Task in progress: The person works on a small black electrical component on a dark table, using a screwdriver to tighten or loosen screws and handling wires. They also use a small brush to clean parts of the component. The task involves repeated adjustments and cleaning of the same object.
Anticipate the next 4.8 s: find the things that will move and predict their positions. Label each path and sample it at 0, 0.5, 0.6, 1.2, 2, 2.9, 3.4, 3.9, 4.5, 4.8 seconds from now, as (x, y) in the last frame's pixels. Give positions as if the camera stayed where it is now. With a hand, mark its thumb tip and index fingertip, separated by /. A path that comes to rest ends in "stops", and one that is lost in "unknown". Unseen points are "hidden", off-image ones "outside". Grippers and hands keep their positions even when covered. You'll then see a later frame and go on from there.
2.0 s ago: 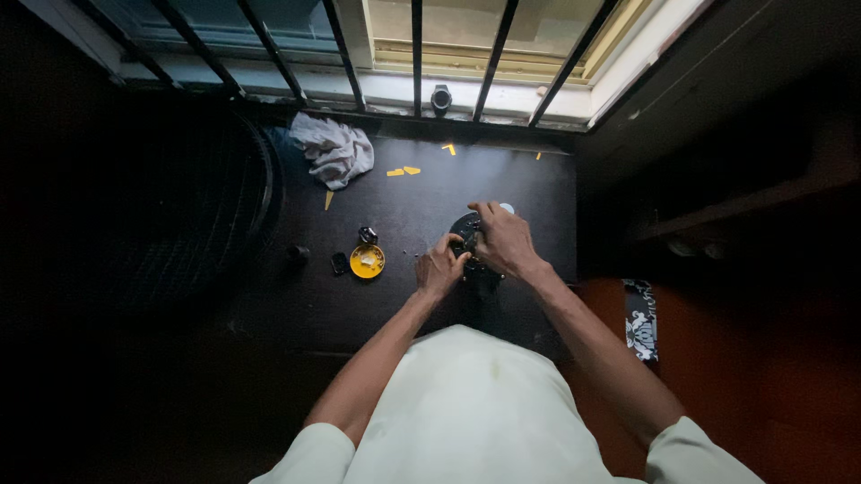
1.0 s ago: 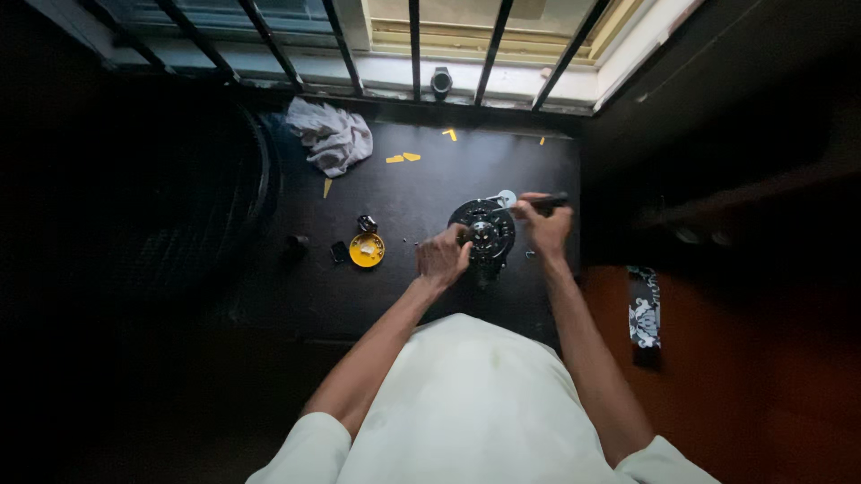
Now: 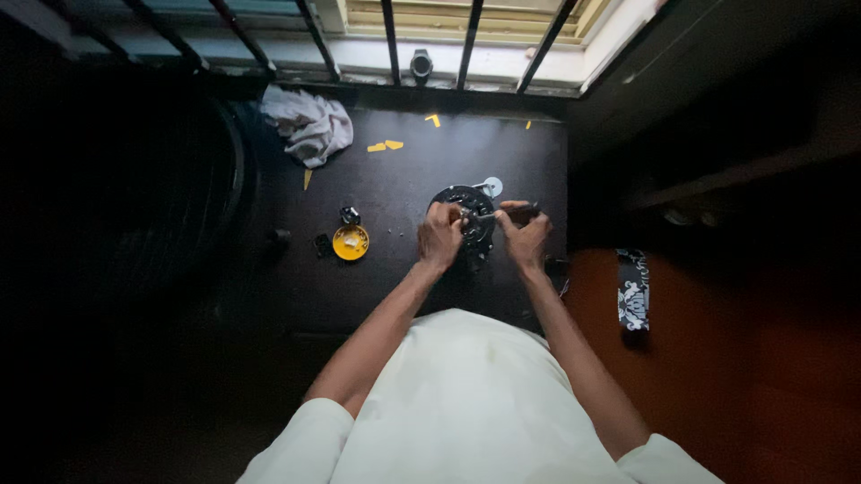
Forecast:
black-handled screwdriver: (510, 212) (495, 232) (488, 229) (490, 214) (466, 225) (490, 229) (486, 232) (481, 222) stops
small metal screw: (390, 231) (390, 231) (390, 231) (390, 231) hidden (461, 231) (460, 234) hidden hidden hidden
left hand: (459, 220)/(455, 213) (435, 216)/(432, 191) (425, 225)/(423, 195) (372, 244)/(372, 237) (390, 240)/(387, 240) (460, 233)/(458, 225) (459, 239)/(453, 233) (445, 230)/(442, 213) stops
right hand: (499, 215)/(503, 209) (492, 236)/(486, 244) (490, 232)/(480, 238) (479, 215)/(474, 210) (460, 226)/(457, 231) (468, 233)/(466, 233) (463, 240)/(464, 240) (467, 222)/(469, 220) stops

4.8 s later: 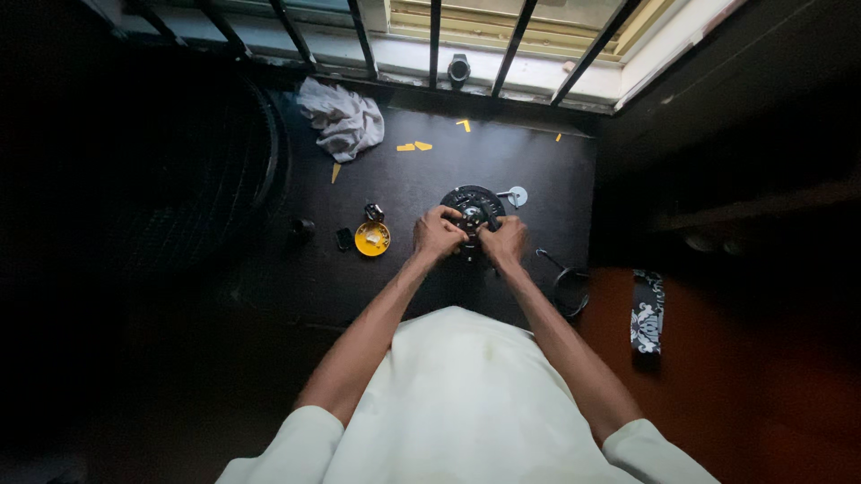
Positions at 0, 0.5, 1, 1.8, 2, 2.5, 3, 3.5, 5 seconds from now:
black-handled screwdriver: (492, 223) (493, 223) (495, 222) (498, 216) (504, 217) (500, 219) (497, 219) (498, 218) (523, 221)
left hand: (464, 235)/(459, 217) (464, 234)/(459, 216) (465, 234)/(459, 218) (465, 235)/(459, 218) (464, 236)/(458, 217) (463, 233)/(457, 217) (463, 234)/(457, 217) (458, 230)/(456, 215) (487, 244)/(488, 237)
right hand: (482, 225)/(489, 227) (483, 224)/(485, 226) (482, 229)/(485, 225) (482, 229)/(483, 230) (487, 225)/(485, 225) (482, 226)/(485, 227) (482, 223)/(486, 225) (485, 226)/(486, 227) (527, 203)/(503, 215)

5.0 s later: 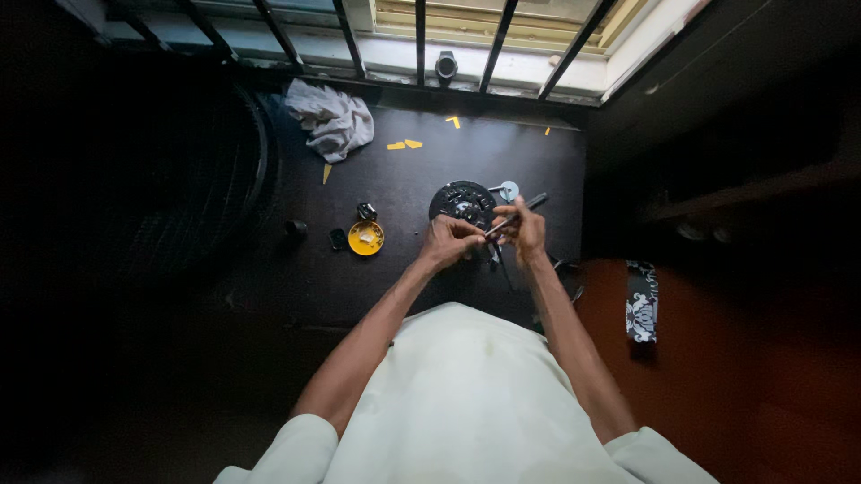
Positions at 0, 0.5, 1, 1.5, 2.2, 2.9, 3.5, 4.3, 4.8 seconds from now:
black-handled screwdriver: (517, 215) (505, 212) (505, 218) (504, 218) (496, 221) (490, 213) (485, 212) stops
left hand: (481, 239)/(482, 232) (472, 227)/(471, 227) (468, 235)/(466, 221) stops
right hand: (520, 197)/(497, 210) (495, 206)/(486, 215) (492, 213)/(494, 208) (490, 215)/(492, 208) (488, 225)/(484, 215) (476, 211)/(491, 205) (481, 213)/(487, 205) (485, 231)/(478, 191) (485, 225)/(479, 183)

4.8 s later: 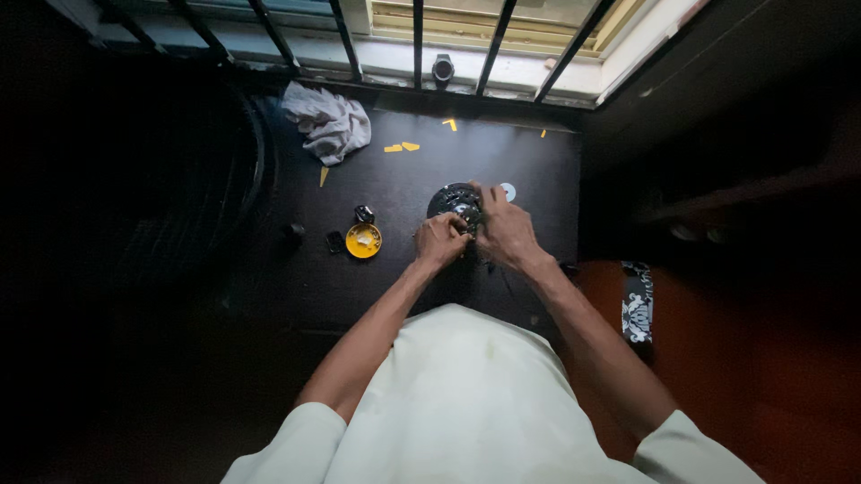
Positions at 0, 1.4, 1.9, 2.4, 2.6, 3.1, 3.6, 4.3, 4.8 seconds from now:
right hand: (484, 225)/(477, 183) (479, 213)/(489, 193) (476, 211)/(487, 199) (479, 222)/(481, 189) (477, 210)/(487, 199) (475, 213)/(483, 189) (481, 220)/(480, 186) stops

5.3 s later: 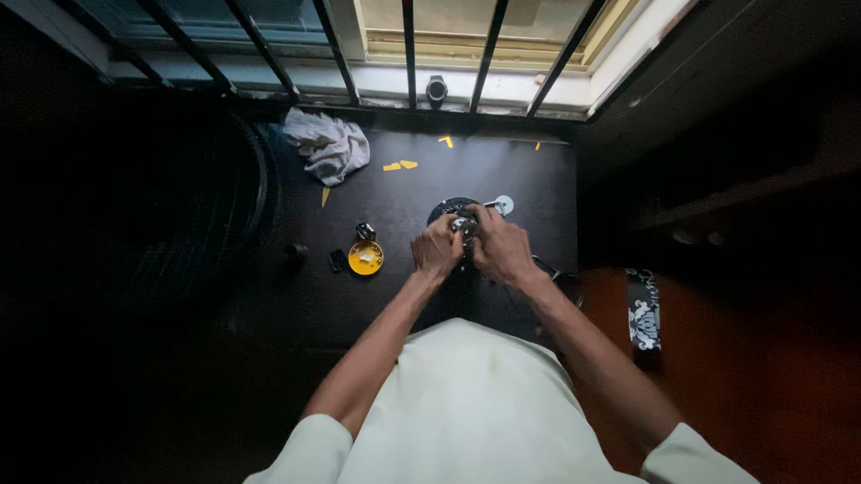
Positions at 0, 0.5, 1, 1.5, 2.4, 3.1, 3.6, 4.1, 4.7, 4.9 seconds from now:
black-handled screwdriver: (474, 226) (470, 226) (466, 222) (442, 233) (472, 216) (463, 215) (454, 211) (485, 216) stops
small metal screw: hidden hidden hidden hidden hidden hidden (424, 254) (463, 253) stops
left hand: (457, 232)/(453, 217) (413, 253)/(410, 249) (416, 259)/(411, 253) (414, 255)/(408, 255) (433, 257)/(439, 249) (416, 259)/(409, 252) (423, 252)/(419, 256) (460, 249)/(463, 258) stops
right hand: (476, 238)/(472, 206) (484, 231)/(486, 220) (491, 229)/(497, 227) (472, 237)/(482, 239) (505, 227)/(510, 224) (527, 240)/(528, 230) (513, 236)/(512, 229) (472, 251)/(466, 246) (471, 256)/(469, 256) (471, 256)/(469, 258)

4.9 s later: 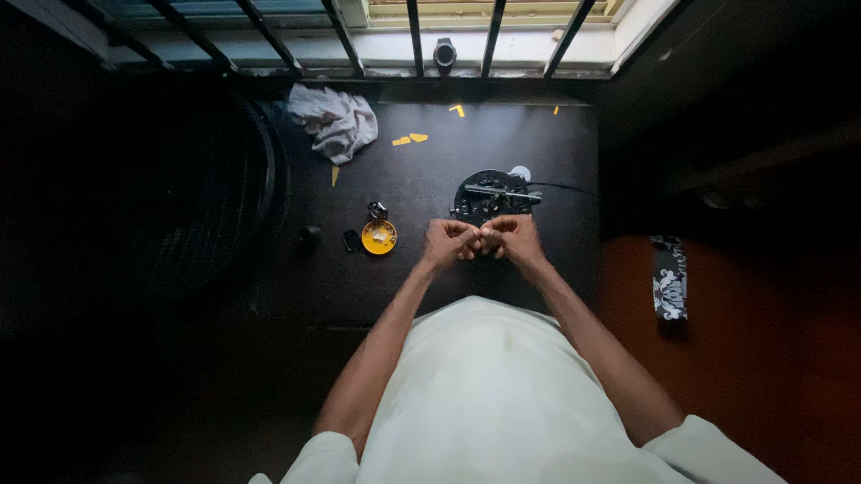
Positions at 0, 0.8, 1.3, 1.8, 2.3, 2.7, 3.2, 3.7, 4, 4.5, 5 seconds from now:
small metal screw: (480, 233) (479, 225) (480, 223) (480, 223) (511, 225) (509, 208) (502, 199) (492, 224) hidden hidden hidden
left hand: (475, 230)/(477, 233) (474, 224)/(475, 229) (474, 222)/(480, 229) (477, 219)/(479, 228) (456, 207)/(450, 171) (455, 224)/(444, 195) (478, 230)/(453, 234) (460, 231)/(456, 204) stops
right hand: (486, 231)/(483, 232) (484, 226)/(479, 222) (485, 223)/(481, 218) (485, 221)/(483, 219) (512, 226)/(508, 225) (509, 207)/(508, 207) (503, 201)/(503, 196) (494, 227)/(496, 223) stops

